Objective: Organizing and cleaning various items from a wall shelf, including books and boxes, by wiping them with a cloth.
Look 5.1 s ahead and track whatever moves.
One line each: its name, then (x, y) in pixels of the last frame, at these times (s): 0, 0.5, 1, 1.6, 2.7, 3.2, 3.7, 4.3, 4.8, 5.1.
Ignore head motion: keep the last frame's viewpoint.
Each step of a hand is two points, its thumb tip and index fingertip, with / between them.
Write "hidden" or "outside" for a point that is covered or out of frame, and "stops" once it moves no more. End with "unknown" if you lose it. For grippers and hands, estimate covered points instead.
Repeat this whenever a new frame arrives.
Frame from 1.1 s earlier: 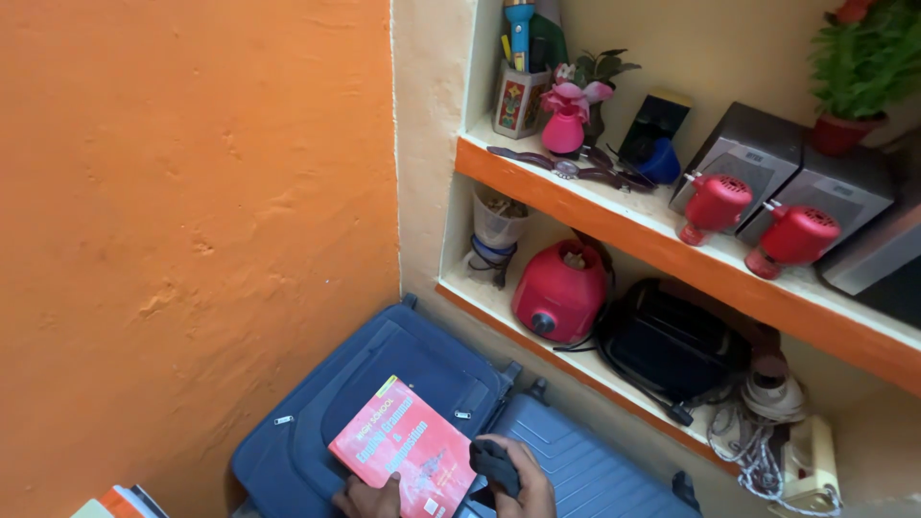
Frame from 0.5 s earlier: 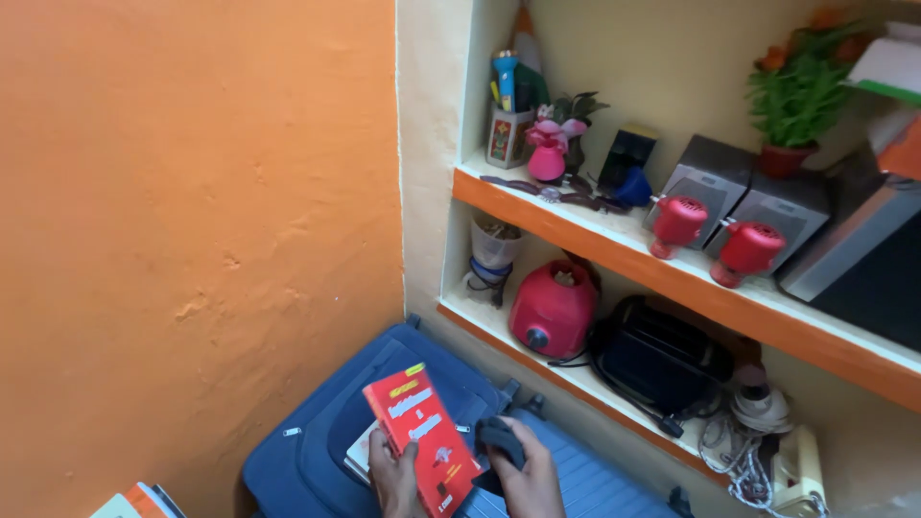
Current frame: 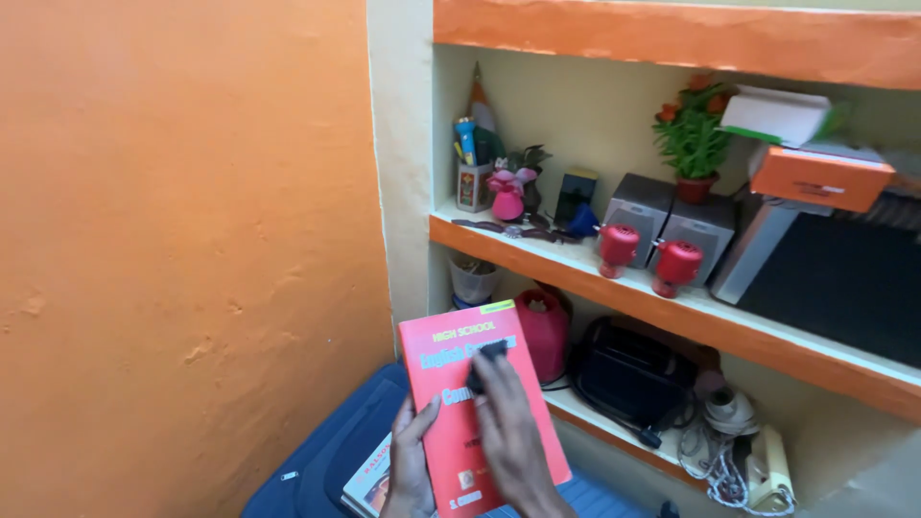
red English grammar book: (478, 409) (515, 386) (531, 384) (535, 349) (544, 323) (562, 341) (514, 318) (548, 339) (545, 356) (542, 353)
small dark cloth: (486, 363) (529, 285) (517, 267) (507, 344) (557, 280) (529, 306) (597, 347) (618, 350) (516, 343) (554, 276)
left hand: (433, 398)/(440, 379) (455, 361)/(486, 343) (469, 355)/(498, 335) (469, 331)/(492, 315) (484, 304)/(511, 286) (503, 321)/(524, 303) (459, 306)/(480, 286) (508, 327)/(489, 306) (493, 326)/(525, 316) (497, 332)/(523, 312)
right hand: (482, 400)/(484, 360) (517, 318)/(527, 275) (508, 304)/(513, 259) (514, 399)/(494, 348) (551, 315)/(558, 272) (527, 362)/(517, 311) (605, 368)/(598, 334) (590, 358)/(581, 331) (515, 375)/(513, 335) (545, 300)/(556, 267)

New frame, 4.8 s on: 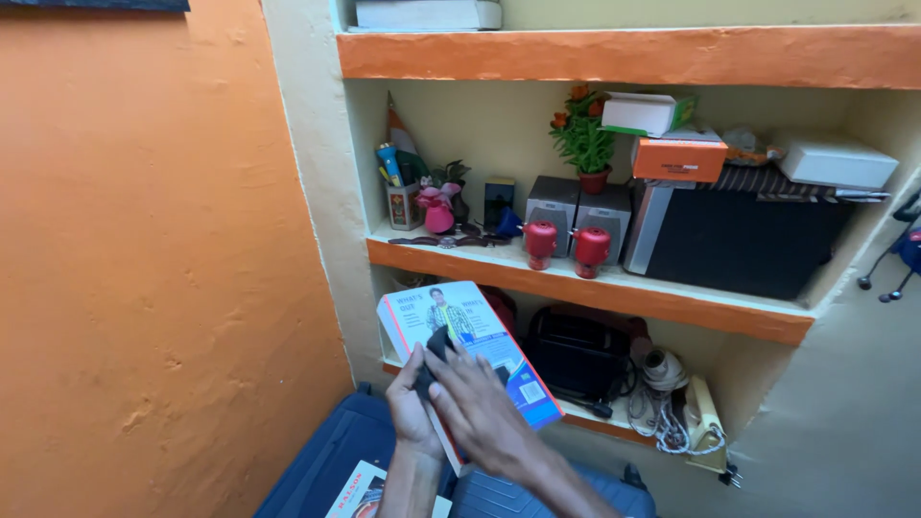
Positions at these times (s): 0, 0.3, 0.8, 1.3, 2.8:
red English grammar book: (469, 368) (466, 365) (465, 345) (474, 347) (462, 348)
small dark cloth: (435, 361) (464, 288) (425, 286) (452, 318) (544, 338)
left hand: (413, 348)/(444, 332) (417, 354)/(443, 329) (408, 330)/(431, 305) (421, 335)/(444, 310) (411, 338)/(434, 311)
right hand: (437, 394)/(432, 354) (459, 312)/(465, 278) (414, 316)/(408, 280) (444, 352)/(436, 310) (549, 349)/(546, 324)

